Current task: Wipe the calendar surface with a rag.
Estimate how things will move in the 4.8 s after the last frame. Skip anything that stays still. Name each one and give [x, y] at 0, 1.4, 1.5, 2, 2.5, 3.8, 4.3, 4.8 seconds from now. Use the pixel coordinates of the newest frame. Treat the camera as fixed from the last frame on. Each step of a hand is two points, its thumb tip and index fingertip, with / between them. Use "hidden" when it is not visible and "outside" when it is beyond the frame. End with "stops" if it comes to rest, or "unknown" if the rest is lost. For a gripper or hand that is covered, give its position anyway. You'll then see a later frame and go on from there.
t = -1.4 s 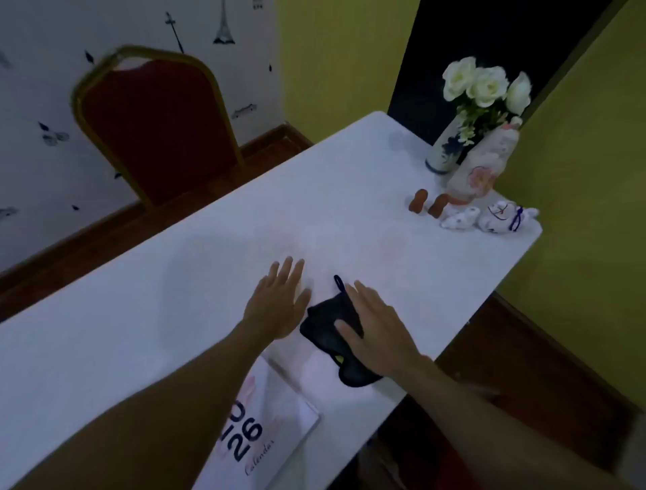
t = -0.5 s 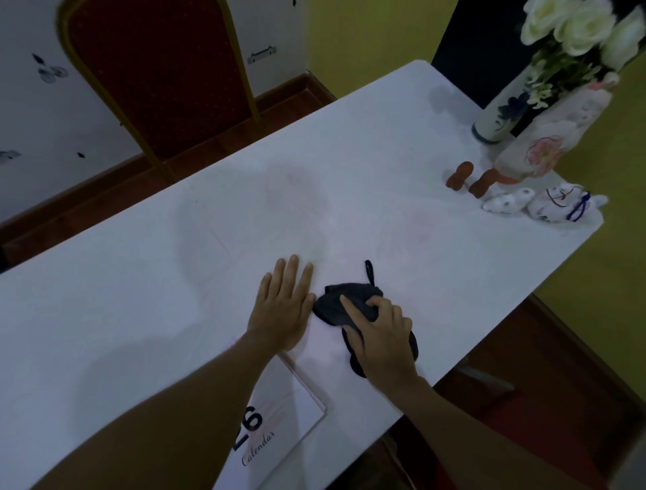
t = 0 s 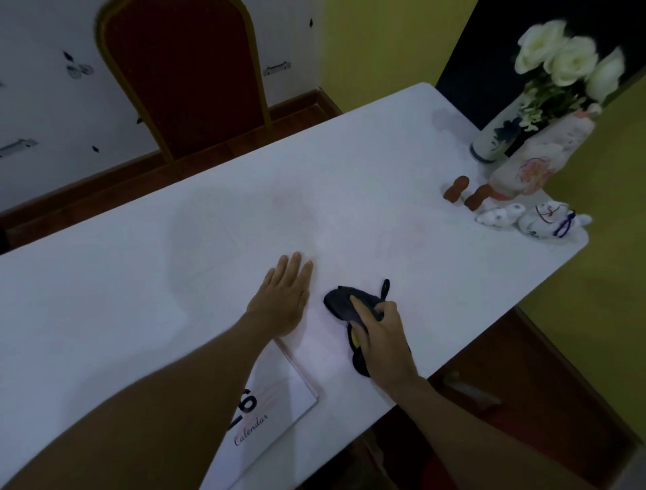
black rag: [361, 323] [281, 351] [268, 360] [265, 384] [275, 366] [241, 403] [244, 414] [243, 408]
left hand: [306, 288]/[305, 259] [213, 454]/[152, 362] [214, 453]/[152, 362] [213, 456]/[155, 362] [209, 456]/[159, 359] stops
right hand: [357, 330]/[356, 300] [265, 343]/[274, 318] [244, 357]/[251, 332] [247, 385]/[242, 362] [258, 363]/[257, 340] [231, 412]/[206, 392] [222, 424]/[212, 397] [232, 417]/[227, 385]

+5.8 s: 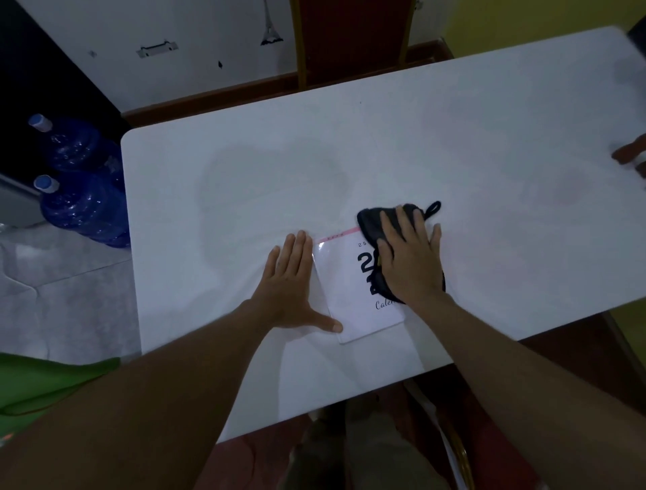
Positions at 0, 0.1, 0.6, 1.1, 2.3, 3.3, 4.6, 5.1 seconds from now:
black rag: [400, 249] [400, 250] [423, 281] [414, 309] [376, 288] [378, 281] [394, 284] [407, 285]
left hand: [344, 326]/[305, 236] [344, 326]/[306, 236] [345, 327]/[306, 235] [342, 328]/[307, 236] [316, 264]/[310, 229] [317, 264]/[310, 228] [326, 275]/[308, 228] [325, 274]/[308, 227]
right hand: [386, 242]/[388, 217] [387, 244]/[390, 219] [411, 274]/[421, 249] [398, 299]/[407, 272] [362, 281]/[360, 256] [362, 281]/[353, 254] [386, 282]/[376, 259] [392, 275]/[393, 250]

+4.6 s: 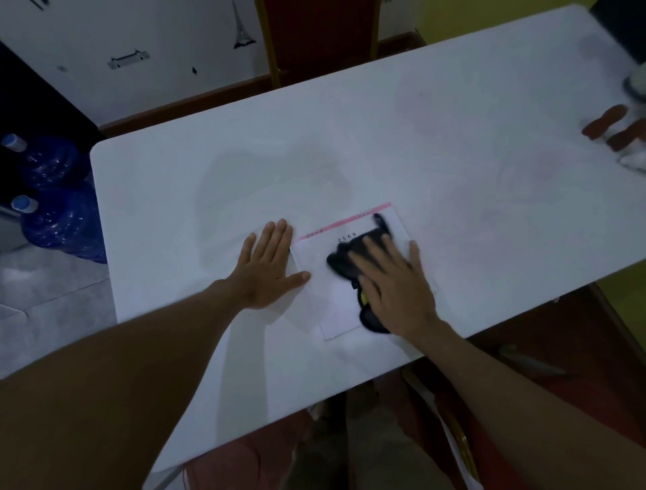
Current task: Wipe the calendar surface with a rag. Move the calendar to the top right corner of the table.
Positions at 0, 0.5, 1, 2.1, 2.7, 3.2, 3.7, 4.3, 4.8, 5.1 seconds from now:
black rag: [373, 275] [386, 274] [386, 280] [451, 240] [451, 234] [457, 238] [456, 244] [458, 238] stops
white 2026 desk calendar: [359, 269] [359, 269] [359, 269] [359, 269] [359, 269] [359, 269] [359, 269] [359, 269] [354, 269] [351, 245]
left hand: [307, 272]/[286, 227] [306, 271]/[286, 225] [306, 270]/[285, 226] [319, 256]/[295, 223] [322, 256]/[298, 226] [436, 229]/[452, 212] [441, 226]/[448, 201] [386, 224]/[381, 193] [316, 291]/[292, 268] [306, 258]/[279, 236]
right hand: [366, 274]/[356, 252] [372, 267]/[372, 242] [377, 274]/[372, 252] [429, 230]/[444, 198] [440, 249]/[463, 219] [446, 269]/[446, 246] [462, 251]/[469, 225] [421, 243]/[423, 226] [380, 262]/[405, 241] [384, 244]/[411, 224]

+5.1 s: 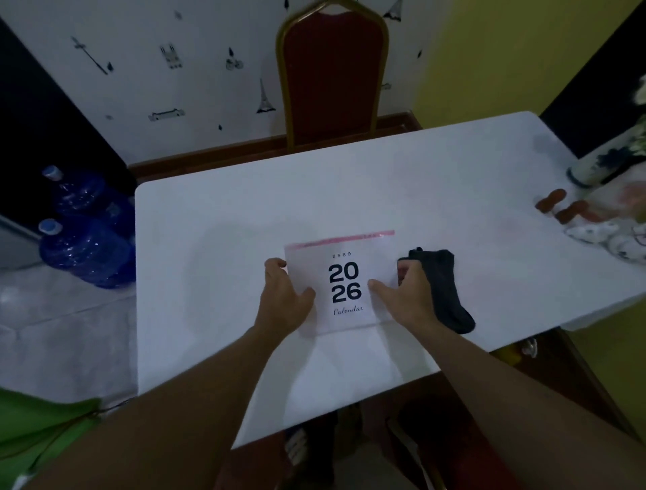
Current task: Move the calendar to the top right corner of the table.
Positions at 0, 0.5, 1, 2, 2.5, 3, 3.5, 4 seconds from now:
white 2026 desk calendar: [344, 282] [348, 279] [348, 288] [354, 248] [442, 176] [528, 155] [532, 168] [533, 168]
left hand: [307, 289]/[286, 269] [310, 279]/[293, 268] [306, 296]/[295, 275] [318, 253]/[320, 252] [421, 159]/[423, 152] [510, 139]/[511, 137] [515, 155]/[509, 155] [508, 156]/[496, 152]
right hand: [371, 283]/[394, 268] [378, 282]/[400, 276] [379, 292]/[384, 280] [396, 246]/[397, 246] [487, 172]/[493, 163] [576, 151]/[585, 150] [577, 165]/[584, 169] [579, 165]/[585, 171]

